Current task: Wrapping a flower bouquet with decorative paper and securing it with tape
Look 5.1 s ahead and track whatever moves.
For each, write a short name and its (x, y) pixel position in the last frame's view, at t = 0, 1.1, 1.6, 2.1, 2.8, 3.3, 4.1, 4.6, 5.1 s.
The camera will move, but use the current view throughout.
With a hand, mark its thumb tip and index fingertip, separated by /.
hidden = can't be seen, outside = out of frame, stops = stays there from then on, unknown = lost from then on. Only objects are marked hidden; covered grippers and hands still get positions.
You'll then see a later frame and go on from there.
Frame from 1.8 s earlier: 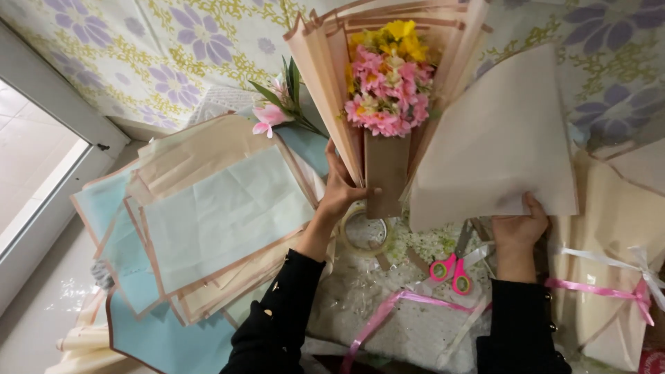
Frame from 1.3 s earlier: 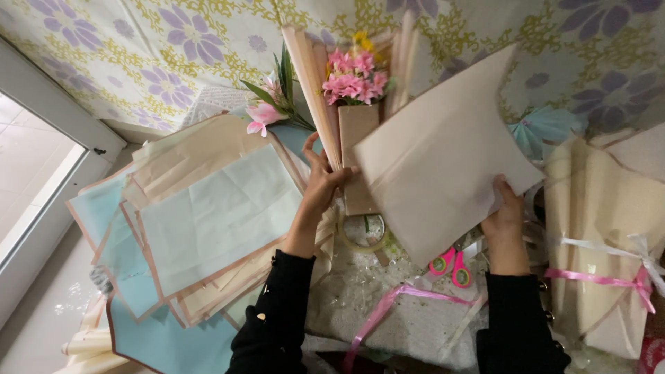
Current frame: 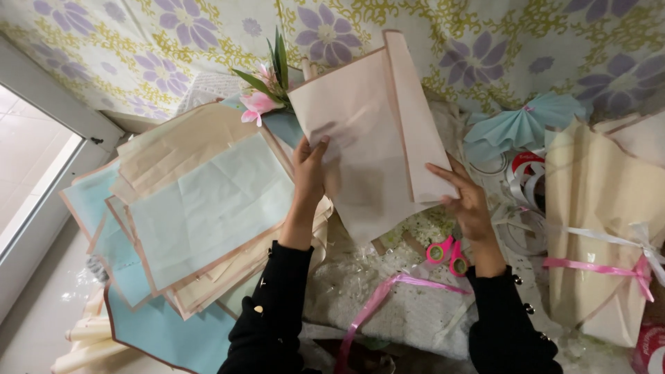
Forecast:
pale pink wrapping paper sheet: (374, 140) (433, 181) (441, 184) (437, 172) (424, 150) stops
roll of clear tape: hidden hidden hidden (395, 200) (441, 167) (445, 170) (445, 168) (446, 168) (451, 165)
left hand: (326, 136)/(325, 127) (394, 191)/(393, 189) (368, 239)/(383, 198) (384, 201)/(384, 173) (430, 163)/(437, 145) (427, 184)/(442, 169) (427, 183)/(440, 175) (438, 176)/(443, 178) (435, 184)/(446, 176)
right hand: (440, 197)/(430, 164) (464, 208)/(487, 173) (468, 220)/(469, 169) (451, 227)/(451, 171) (460, 184)/(459, 158) (428, 185)/(458, 144) (419, 192)/(462, 143) (419, 193)/(463, 144) (422, 190)/(470, 144)

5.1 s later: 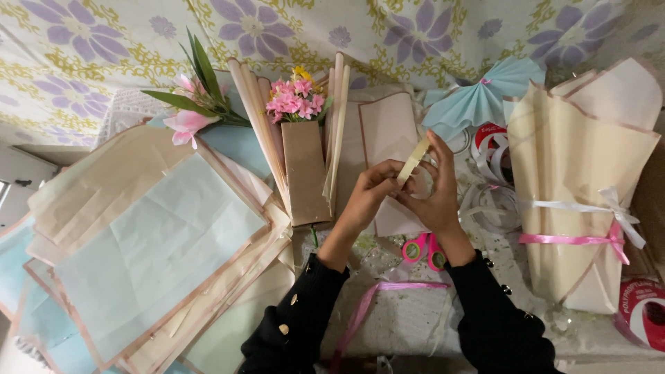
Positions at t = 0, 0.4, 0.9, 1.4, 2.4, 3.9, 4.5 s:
roll of clear tape: (415, 162) (413, 162) (418, 159) (414, 164) (428, 174) (412, 165) (420, 160)
left hand: (401, 182)/(412, 172) (404, 181)/(412, 176) (410, 174)/(416, 170) (414, 175)/(404, 152) (399, 191)/(408, 183) (406, 171)/(403, 159) (400, 171)/(405, 168)
right hand: (389, 191)/(431, 135) (386, 189)/(428, 134) (392, 184)/(433, 133) (392, 190)/(441, 128) (420, 179)/(454, 128) (391, 197)/(419, 135) (397, 185)/(437, 132)

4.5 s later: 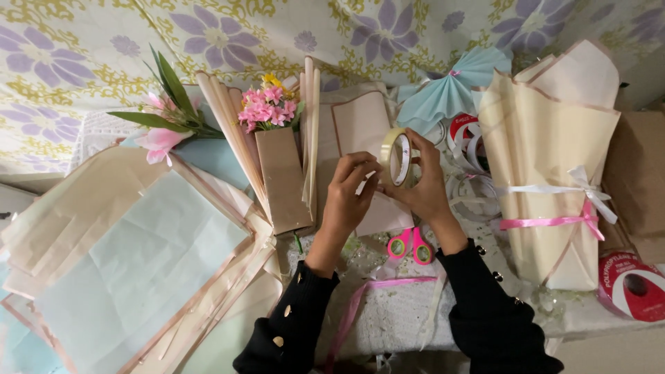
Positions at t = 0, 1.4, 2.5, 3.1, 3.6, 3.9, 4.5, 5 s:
roll of clear tape: (396, 159) (396, 164) (393, 166) (388, 166) (384, 168) (382, 170) (390, 165) (388, 169)
left hand: (376, 172)/(380, 168) (379, 182)/(381, 173) (376, 183)/(383, 180) (369, 185)/(375, 178) (365, 184)/(369, 182) (363, 184)/(368, 184) (373, 193)/(381, 187) (373, 192)/(378, 192)
right hand: (376, 185)/(410, 129) (370, 189)/(412, 136) (369, 197)/(411, 137) (367, 193)/(403, 139) (369, 192)/(395, 140) (371, 193)/(391, 145) (369, 197)/(413, 135) (372, 195)/(402, 140)

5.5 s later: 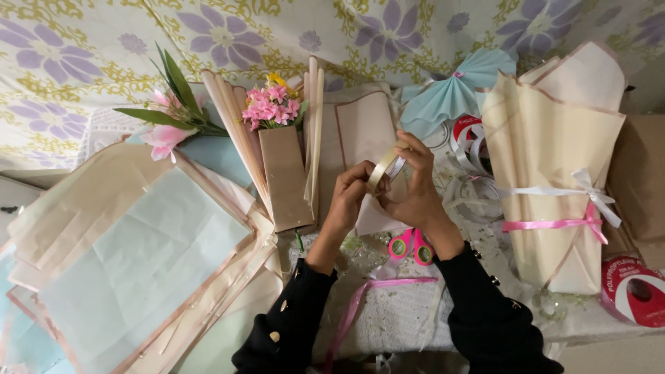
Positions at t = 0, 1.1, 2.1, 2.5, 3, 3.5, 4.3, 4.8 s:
left hand: (372, 188)/(382, 185) (371, 187)/(379, 186) (383, 187)/(403, 177) (378, 189)/(389, 192) (381, 193)/(397, 184) (375, 176)/(385, 178) (376, 185)/(392, 183) (380, 180)/(389, 184)
right hand: (377, 188)/(394, 149) (361, 193)/(396, 144) (368, 193)/(410, 139) (367, 199)/(387, 155) (368, 196)/(408, 136) (367, 196)/(384, 150) (365, 197)/(398, 139) (368, 195)/(398, 140)

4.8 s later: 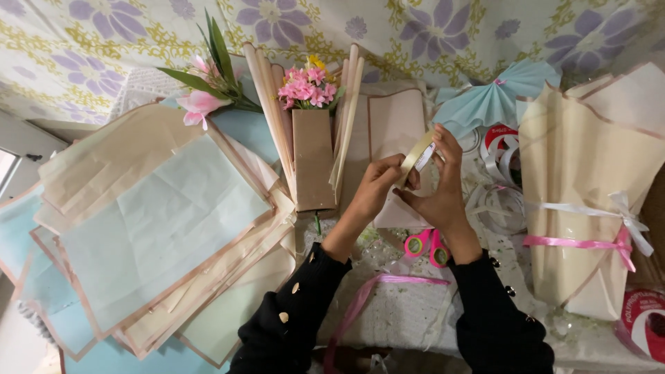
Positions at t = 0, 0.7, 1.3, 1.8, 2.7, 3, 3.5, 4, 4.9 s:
roll of clear tape: (418, 158) (445, 160) (439, 165) (439, 161) (397, 150) (401, 147) (400, 149) (399, 159) (396, 229)
left hand: (409, 172)/(417, 178) (417, 172)/(423, 159) (410, 184)/(418, 170) (407, 183)/(421, 168) (416, 179)/(414, 162) (414, 177)/(415, 162) (415, 177)/(414, 159) (418, 183)/(413, 161) (424, 217)/(436, 199)
right hand: (393, 187)/(434, 134) (463, 173)/(461, 124) (459, 171)/(456, 128) (468, 156)/(453, 131) (428, 162)/(429, 163) (427, 167)/(431, 168) (425, 167)/(437, 152) (428, 162)/(429, 163) (443, 168)/(445, 168)

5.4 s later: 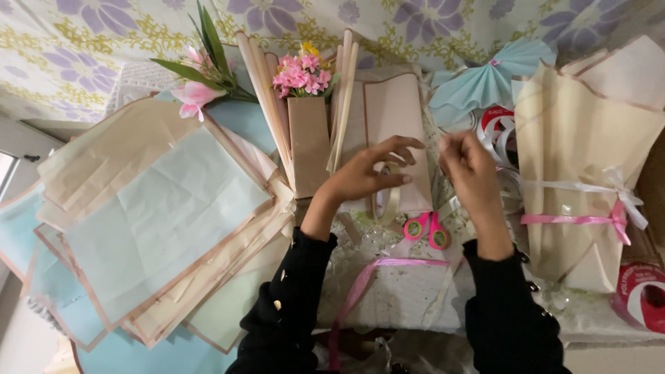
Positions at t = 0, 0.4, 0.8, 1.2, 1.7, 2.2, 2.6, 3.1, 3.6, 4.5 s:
roll of clear tape: (388, 193) (385, 188) (381, 201) (380, 203) (380, 206) (379, 207) (378, 200) (387, 198) (389, 208) (388, 208)
pink-handled scissors: (428, 221) (430, 223) (470, 208) (445, 209) (437, 200) (439, 195) (441, 195) (420, 187) (423, 199) (437, 214)
left hand: (413, 181)/(424, 143) (411, 192)/(420, 145) (404, 195)/(415, 149) (404, 203)/(420, 154) (403, 199)/(421, 160) (400, 199)/(420, 165) (396, 180)/(410, 137) (405, 168)/(406, 127) (402, 175)/(396, 113) (404, 174)/(410, 120)
right hand: (443, 144)/(440, 149) (419, 241)/(441, 233) (480, 222)/(483, 200) (448, 241)/(445, 203) (438, 230)/(429, 198) (446, 219)/(439, 192) (443, 226)/(432, 183) (383, 213)/(402, 170) (399, 226)/(419, 203) (428, 249)/(435, 206)

